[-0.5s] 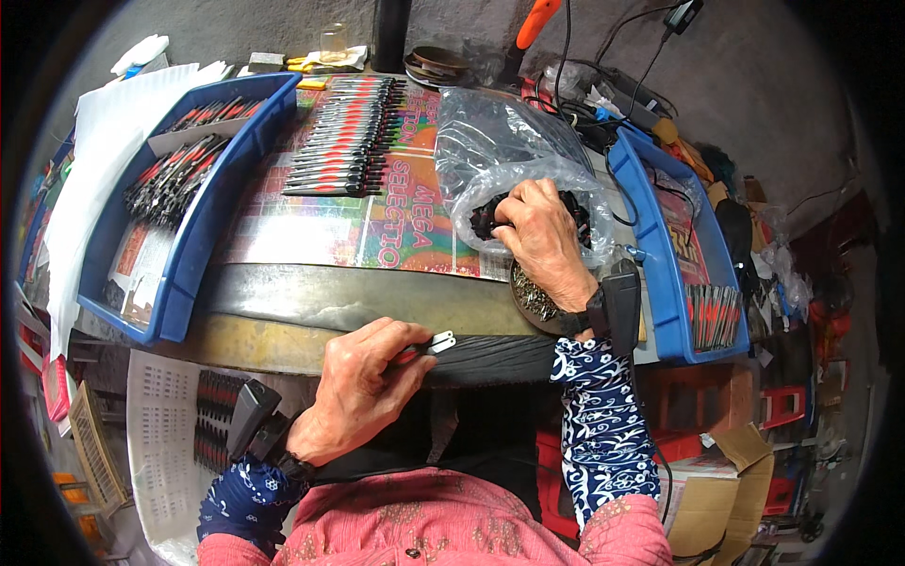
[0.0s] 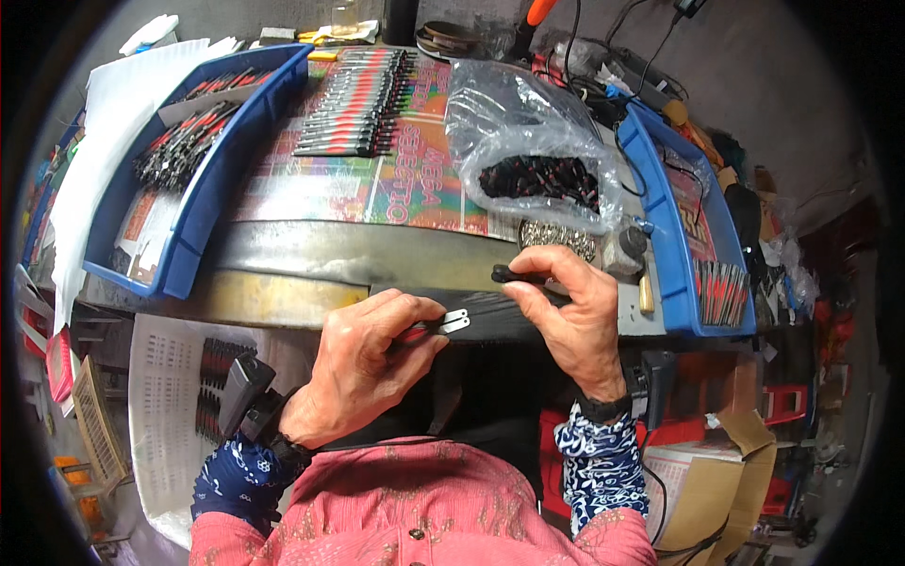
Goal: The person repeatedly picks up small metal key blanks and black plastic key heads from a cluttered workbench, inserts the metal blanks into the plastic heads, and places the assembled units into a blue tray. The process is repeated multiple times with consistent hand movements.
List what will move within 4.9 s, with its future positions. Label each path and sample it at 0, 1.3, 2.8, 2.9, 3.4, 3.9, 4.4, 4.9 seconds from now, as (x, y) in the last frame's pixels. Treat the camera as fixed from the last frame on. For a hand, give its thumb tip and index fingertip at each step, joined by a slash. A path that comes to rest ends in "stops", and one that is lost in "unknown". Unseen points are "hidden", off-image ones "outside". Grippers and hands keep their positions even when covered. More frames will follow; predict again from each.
red and black handle with metal prongs: (424, 330) (437, 400) (432, 404) (434, 402) (421, 375) (420, 372) (419, 369) (423, 379)
black plastic head piece: (520, 276) (473, 394) (465, 403) (468, 398) (462, 366) (461, 363) (460, 360) (462, 370)
left hand: (434, 342)/(437, 318) (443, 410)/(453, 387) (442, 414)/(446, 389) (446, 412)/(449, 387) (438, 384)/(438, 360) unknown
right hand: (511, 290)/(520, 269) (479, 399)/(466, 377) (465, 410)/(459, 389) (466, 409)/(461, 387) (558, 303)/(568, 284) (546, 292)/(561, 275) (553, 284)/(561, 283) (548, 298)/(551, 295)

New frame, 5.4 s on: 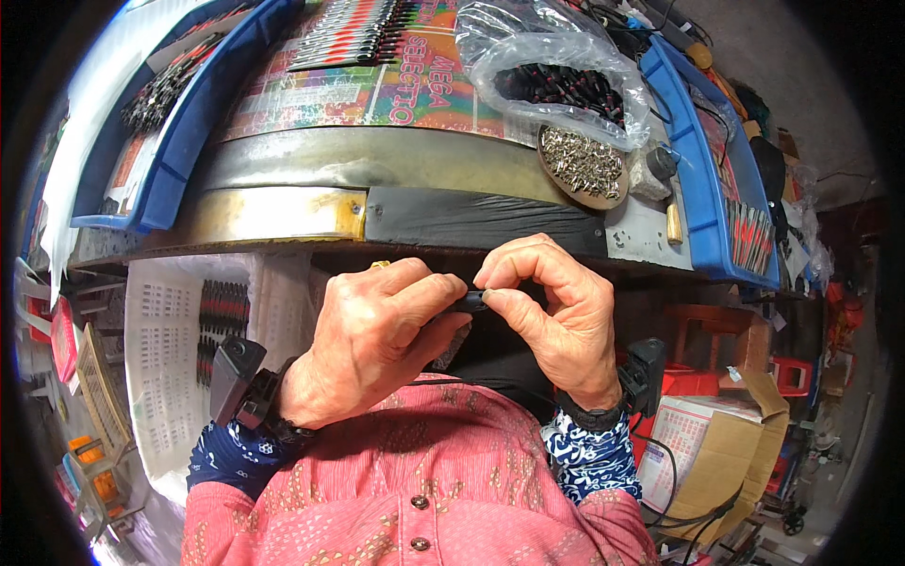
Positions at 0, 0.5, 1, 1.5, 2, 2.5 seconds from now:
black plastic head piece: (475, 300) (470, 302) (465, 294) (477, 282) (480, 282) (496, 263)
left hand: (458, 321)/(455, 296) (455, 323)/(453, 299) (451, 319)/(452, 290) (458, 301)/(466, 272) (466, 299)/(474, 273) (466, 284)/(467, 257)
right hand: (486, 293)/(495, 281) (486, 294)/(491, 285) (477, 297)/(482, 285) (484, 276)/(470, 282) (483, 270)/(476, 280) (567, 214)/(578, 199)

